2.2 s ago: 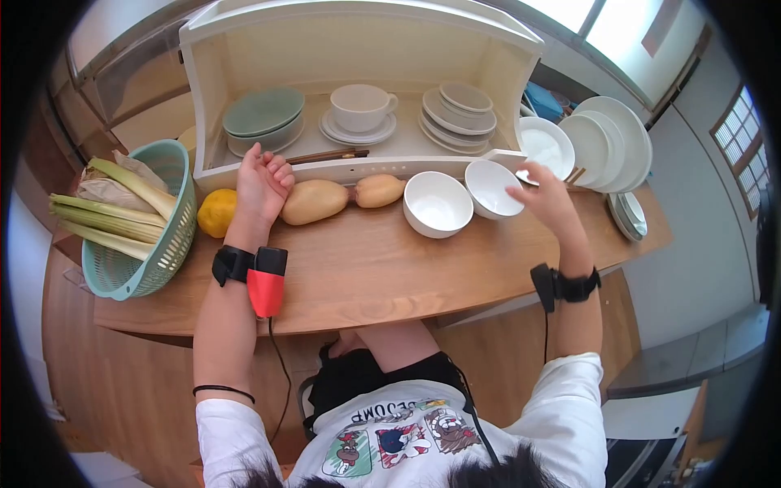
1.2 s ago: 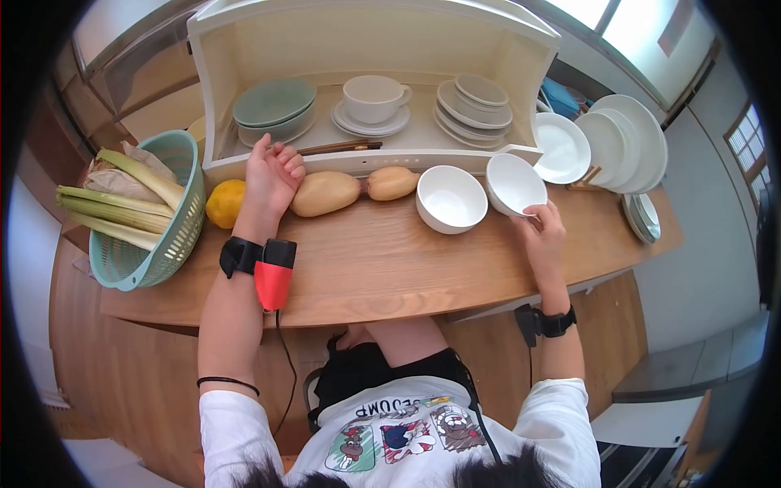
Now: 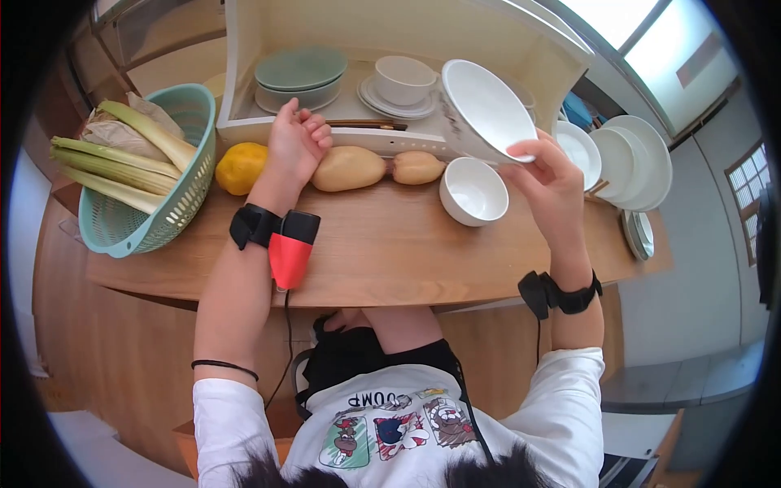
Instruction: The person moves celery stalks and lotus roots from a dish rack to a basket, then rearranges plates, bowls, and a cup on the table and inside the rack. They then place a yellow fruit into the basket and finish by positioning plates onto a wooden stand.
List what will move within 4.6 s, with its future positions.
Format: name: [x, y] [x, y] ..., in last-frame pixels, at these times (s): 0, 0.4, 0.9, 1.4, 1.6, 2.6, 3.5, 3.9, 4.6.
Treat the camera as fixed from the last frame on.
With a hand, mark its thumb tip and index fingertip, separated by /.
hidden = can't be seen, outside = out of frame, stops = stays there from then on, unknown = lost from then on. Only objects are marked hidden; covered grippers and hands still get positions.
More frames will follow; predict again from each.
white flared bowl: [487, 112] [568, 193] [543, 206] [534, 204] stops
small white plate: [580, 154] [580, 154] [580, 154] [580, 154] [580, 154] [634, 138] [607, 149] [603, 151] [598, 155]
right hand: [502, 168]/[513, 156] [563, 229]/[573, 224] [541, 238]/[553, 233] [576, 217]/[579, 209] [593, 189]/[587, 195] [628, 169]/[619, 171] [614, 174]/[608, 182] stops

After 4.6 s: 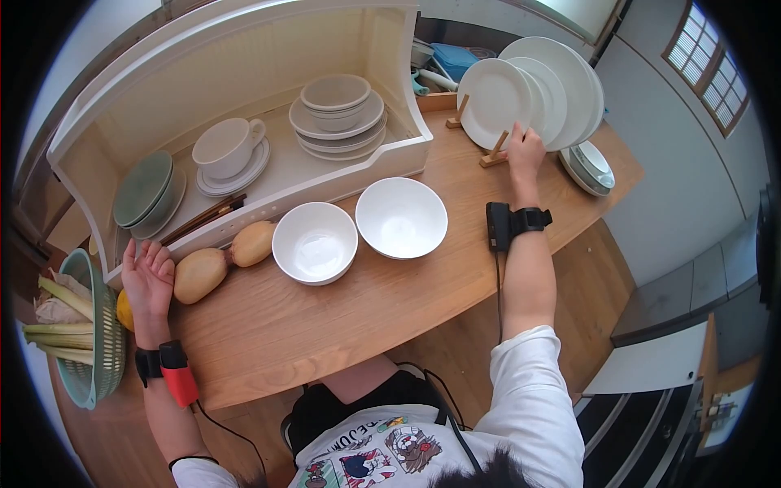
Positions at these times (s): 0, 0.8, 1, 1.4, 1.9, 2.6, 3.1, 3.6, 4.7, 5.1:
stacked plate and pale blue bowl: [586, 171] [586, 171] [586, 171] [586, 171] [586, 171] [586, 171] [586, 171] [585, 169] [560, 198] [522, 215]
small white dish: [593, 159] [593, 159] [593, 159] [593, 159] [593, 159] [593, 159] [593, 159] [593, 159] [570, 184] [533, 196]
right hand: [517, 122]/[513, 137] [520, 121]/[517, 140] [519, 124]/[516, 140] [517, 124]/[518, 141] [513, 121]/[528, 134] [566, 131]/[548, 142] [579, 166]/[562, 173] [584, 180]/[583, 187] [573, 229]/[563, 226] [543, 254]/[528, 251]

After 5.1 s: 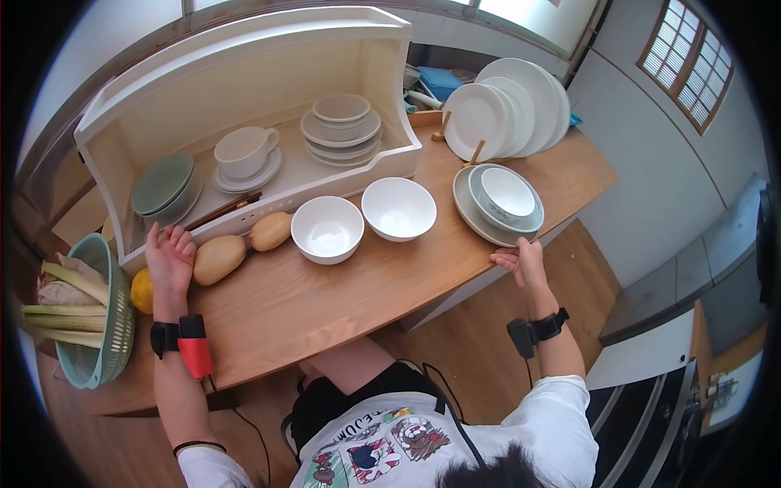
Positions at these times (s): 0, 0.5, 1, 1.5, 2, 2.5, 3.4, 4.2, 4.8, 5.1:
stacked plate and pale blue bowl: [498, 207] [475, 208] [415, 234] stops
small white dish: [508, 193] [487, 192] [466, 198] stops
lotus root: [240, 249] [240, 249] [240, 249] [225, 254] [239, 262] [89, 200] [73, 357] stops
left hand: [156, 220]/[166, 231] [157, 221]/[167, 231] [156, 220]/[167, 230] [155, 220]/[166, 230] [153, 223]/[166, 231] [151, 223]/[165, 230] [152, 220]/[168, 227] [153, 221]/[168, 228] [182, 217]/[192, 230] [188, 217]/[196, 233]
right hand: [518, 239]/[506, 239] [503, 242]/[499, 244] [452, 199]/[460, 163] [253, 255]/[238, 238] [258, 248]/[241, 240] [87, 257]/[89, 228] [79, 350]/[83, 340] [216, 204]/[224, 198] [163, 275]/[162, 248] [148, 307]/[136, 271]

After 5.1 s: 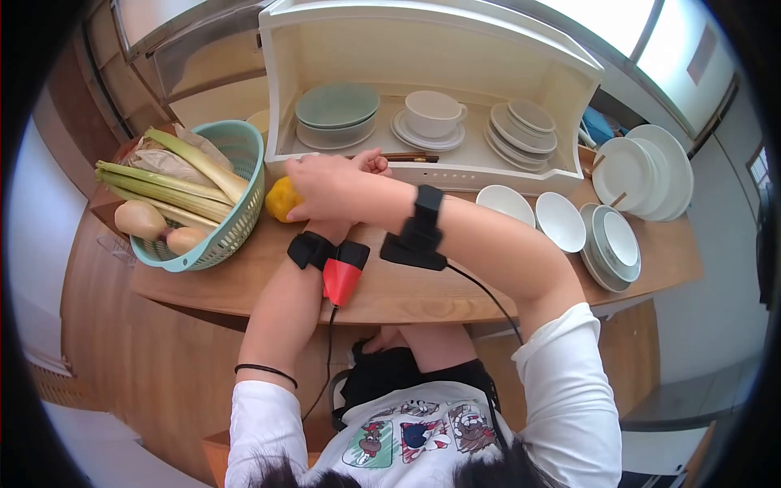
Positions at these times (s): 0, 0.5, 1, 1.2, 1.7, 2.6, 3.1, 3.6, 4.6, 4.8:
white round bowl: [506, 205] [506, 205] [506, 205] [506, 205] [506, 205] [506, 205] [506, 205] [506, 205] [504, 217] [498, 220]
yellow fruit: [284, 199] [280, 200] [360, 126] [417, 152] [424, 170] [427, 165] [277, 92] [227, 187] stops
left hand: [373, 147]/[376, 166] [373, 144]/[376, 164] [358, 138]/[379, 155] [362, 133]/[397, 157] [397, 151]/[421, 156] [405, 176]/[414, 147] [398, 169]/[414, 167] [393, 166]/[412, 169] [398, 162]/[419, 168] [402, 164]/[422, 170]
right hand: [295, 214]/[297, 174] [304, 216]/[297, 186] [371, 164]/[372, 104] [417, 177]/[431, 128] [427, 190]/[442, 141] [430, 174]/[439, 142] [268, 118]/[287, 60] [237, 102]/[275, 61] [535, 199]/[531, 203] [525, 202]/[520, 203]

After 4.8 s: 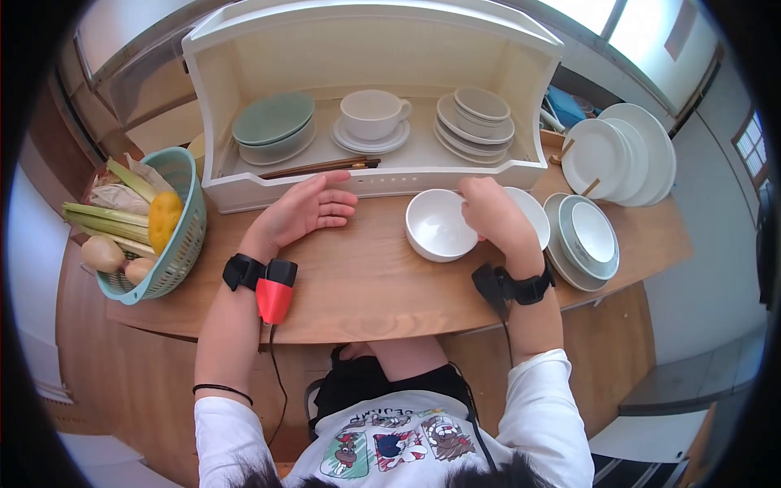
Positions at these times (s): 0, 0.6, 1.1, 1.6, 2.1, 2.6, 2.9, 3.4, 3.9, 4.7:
white round bowl: [442, 224] [389, 245] [380, 225] [374, 224] stops
left hand: [323, 177]/[350, 180] [351, 219]/[365, 210] [347, 210]/[363, 210] [348, 210]/[360, 208] [351, 211]/[360, 209] [342, 199]/[355, 207] [345, 203]/[355, 207] [349, 213]/[356, 206] stops
right hand: [472, 202]/[468, 203] [423, 235]/[408, 228] [417, 224]/[401, 214] [404, 219]/[400, 212] [400, 228]/[397, 220] [408, 217]/[398, 219] [407, 218]/[397, 220] [411, 216]/[406, 215] [420, 217]/[416, 208] [575, 246]/[580, 238]

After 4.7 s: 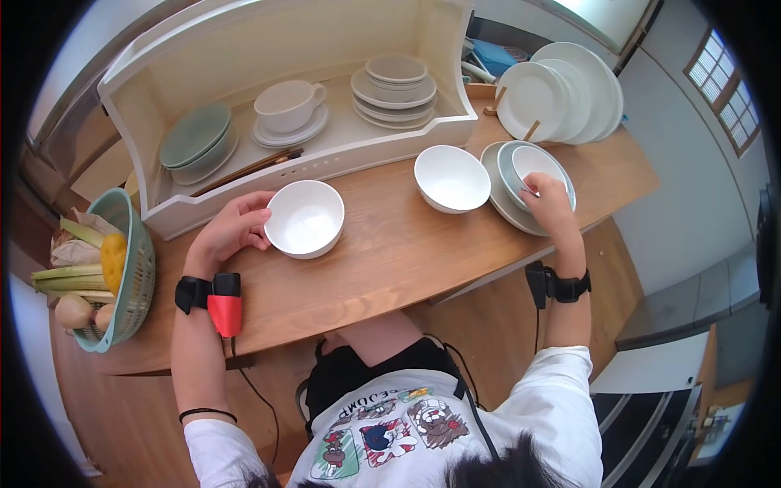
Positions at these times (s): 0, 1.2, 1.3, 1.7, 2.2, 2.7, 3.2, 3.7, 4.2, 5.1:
medium white plate: [569, 100] [569, 100] [569, 100] [569, 100] [569, 100] [566, 97] [568, 80] [481, 15] [190, 126] [192, 131]
small white dish: [538, 168] [594, 170] [592, 172] [589, 170] stops
right hand: [522, 192]/[527, 183] [584, 184]/[587, 180] [581, 184]/[584, 182] [581, 183]/[583, 182] [580, 119]/[585, 123] [563, 110]/[566, 116] [590, 95]/[596, 101] [538, 47]/[539, 61] [219, 126]/[216, 128] [209, 130]/[212, 136]

